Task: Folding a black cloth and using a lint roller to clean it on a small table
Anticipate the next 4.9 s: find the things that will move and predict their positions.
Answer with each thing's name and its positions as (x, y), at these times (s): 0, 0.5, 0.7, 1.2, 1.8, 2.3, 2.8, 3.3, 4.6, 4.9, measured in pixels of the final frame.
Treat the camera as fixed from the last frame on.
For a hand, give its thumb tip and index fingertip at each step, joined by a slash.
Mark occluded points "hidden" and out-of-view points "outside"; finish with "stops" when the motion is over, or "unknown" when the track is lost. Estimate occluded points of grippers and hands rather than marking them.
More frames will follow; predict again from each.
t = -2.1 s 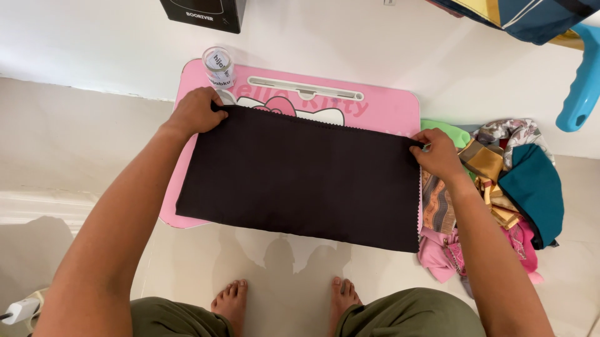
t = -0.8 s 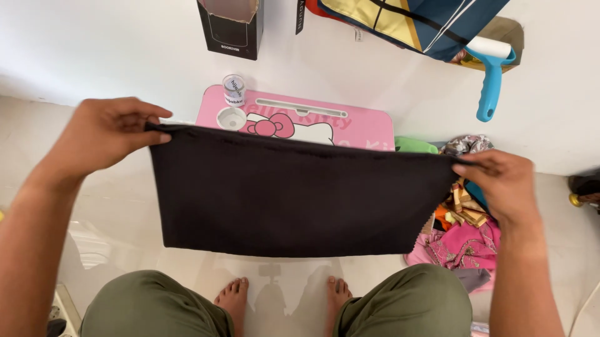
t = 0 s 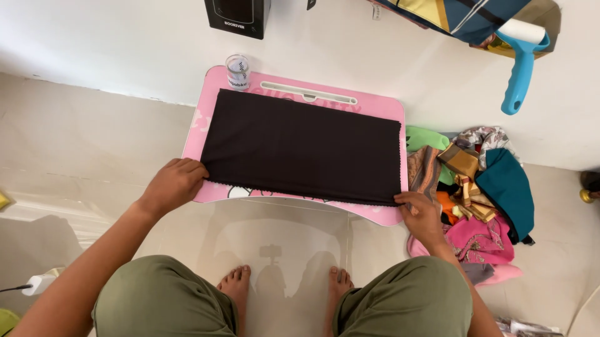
black cloth: (302, 150) (303, 151) (303, 150) (305, 150) (303, 168) (299, 164) stops
blue lint roller: (521, 60) (521, 60) (521, 60) (521, 60) (521, 60) (521, 60) (521, 60) (514, 74) (395, 161) (285, 161)
left hand: (201, 178)/(203, 178) (253, 153)/(248, 124) (268, 166)/(257, 132) (269, 150)/(257, 113) (254, 147)/(226, 119) (243, 131)/(215, 106) (210, 157)/(189, 130) (204, 179)/(198, 145) (205, 181)/(201, 173) (199, 168)/(196, 157)
right hand: (401, 205)/(396, 202) (368, 158)/(379, 140) (357, 166)/(373, 145) (348, 149)/(364, 124) (367, 157)/(389, 138) (379, 150)/(396, 137) (561, 57)/(538, 73) (518, 110)/(525, 101) (409, 168)/(411, 157) (297, 165)/(293, 154)

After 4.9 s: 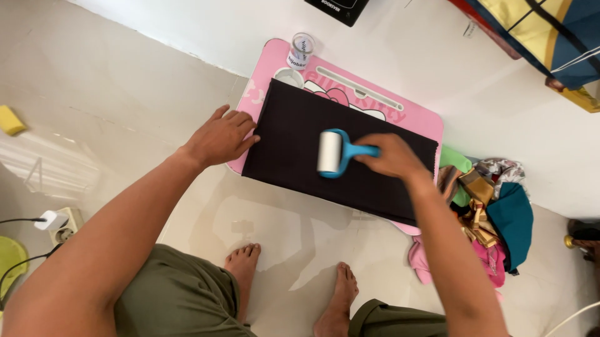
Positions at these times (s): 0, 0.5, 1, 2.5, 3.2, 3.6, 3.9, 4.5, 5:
blue lint roller: (344, 152) (324, 165) (426, 199) (305, 155) (312, 194) (339, 112) (334, 165) (373, 123) (391, 199)
left hand: (257, 139)/(253, 128) (263, 168)/(261, 145) (252, 170)/(253, 143) (264, 155)/(263, 139) (263, 160)/(263, 130) (263, 166)/(263, 126) (260, 166)/(260, 126) (273, 178)/(281, 130) (275, 180)/(281, 132)
right hand: (357, 159)/(353, 147) (337, 170)/(333, 160) (441, 214)/(438, 200) (304, 169)/(310, 158) (311, 212)/(317, 197) (336, 121)/(343, 113) (332, 182)/(338, 170) (370, 136)/(377, 126) (390, 215)/(395, 204)

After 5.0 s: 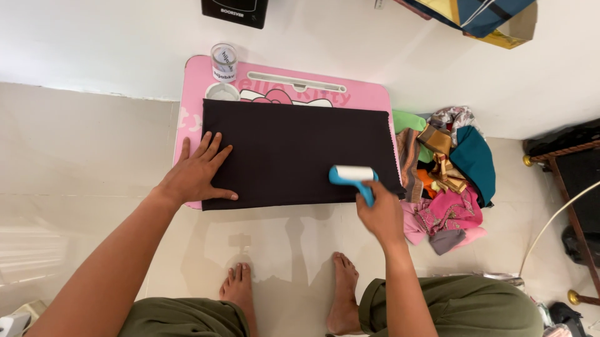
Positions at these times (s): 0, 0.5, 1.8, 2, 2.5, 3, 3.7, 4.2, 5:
black cloth: (300, 154) (300, 154) (300, 154) (300, 154) (300, 154) (300, 154) (300, 154) (303, 165) (287, 152)
blue lint roller: (356, 182) (365, 149) (420, 199) (551, 118) (552, 29) (567, 57) stops
left hand: (238, 199)/(230, 149) (238, 200)/(232, 149) (225, 191)/(220, 150) (224, 186)/(218, 147) (229, 192)/(229, 151) (216, 208)/(240, 189) (214, 211)/(214, 200) (282, 159)/(298, 146) (252, 151)/(254, 137)
right hand: (359, 198)/(361, 186) (368, 163)/(369, 150) (413, 202)/(413, 191) (504, 133)/(512, 119) (514, 50)/(526, 36) (380, 140)/(391, 124) (223, 210)/(216, 170) (233, 222)/(216, 195) (269, 211)/(242, 196)

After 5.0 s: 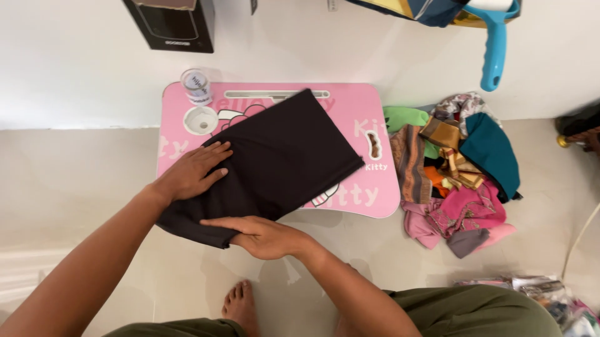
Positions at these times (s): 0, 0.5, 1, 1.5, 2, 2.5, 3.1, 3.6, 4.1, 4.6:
black cloth: (262, 168) (265, 177) (274, 185) (291, 185) (285, 196) (281, 188) (301, 157) (304, 155) (300, 157) (289, 176)
left hand: (228, 171)/(233, 155) (208, 189)/(221, 177) (274, 172)/(279, 158) (249, 289)/(248, 215) (211, 270)/(221, 257) (196, 238)/(206, 226) (341, 136)/(347, 133) (348, 147)/(351, 145) (353, 153)/(357, 151) (328, 137)/(327, 133)
right hand: (234, 235)/(205, 222) (238, 235)/(210, 221) (235, 271)/(198, 256) (235, 262)/(209, 243) (223, 267)/(211, 228) (283, 247)/(279, 201) (296, 216)/(298, 220) (300, 221)/(304, 229) (299, 226)/(303, 230) (333, 219)/(341, 224)

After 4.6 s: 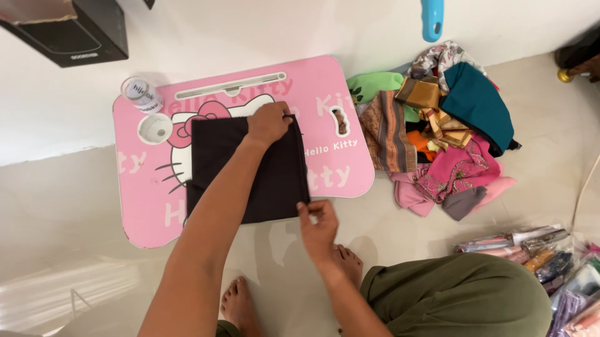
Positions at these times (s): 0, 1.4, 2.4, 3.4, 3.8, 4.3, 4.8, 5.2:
black cloth: (247, 168) (265, 149) (266, 152) (276, 147) (273, 143) (273, 147) stops
left hand: (289, 120)/(289, 116) (233, 151)/(234, 139) (212, 121)/(203, 122) (240, 185)/(220, 178) (236, 189)/(225, 188) (258, 175)/(241, 155) (257, 171)/(238, 148) (252, 156)/(231, 136)
right hand: (301, 205)/(310, 209) (291, 138)/(295, 117) (270, 126)/(278, 100) (239, 156)/(237, 129) (220, 148)/(220, 124) (256, 156)/(263, 132) (279, 151)/(282, 124) (283, 119)/(288, 94)

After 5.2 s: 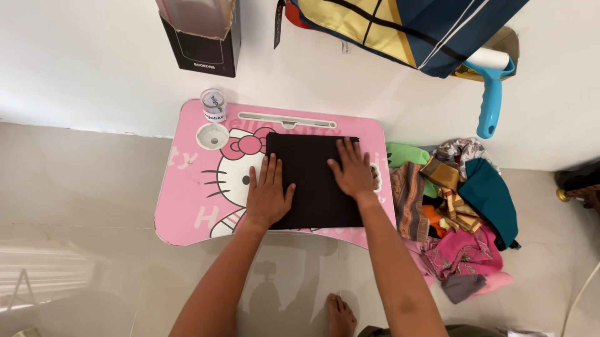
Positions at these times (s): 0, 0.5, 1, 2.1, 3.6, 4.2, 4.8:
blue lint roller: (490, 85) (490, 85) (490, 85) (284, 193) (329, 219) (347, 202) (349, 142)
left hand: (296, 185)/(281, 162) (295, 185)/(279, 163) (275, 226)/(279, 197) (267, 296)/(275, 250) (261, 283)/(285, 251) (260, 281)/(288, 250) (274, 274)/(299, 240)
right hand: (328, 161)/(337, 141) (336, 201)/(354, 182) (475, 150)/(500, 142) (288, 213)/(291, 196) (335, 238)/(338, 221) (356, 219)/(361, 206) (354, 159)/(357, 143)

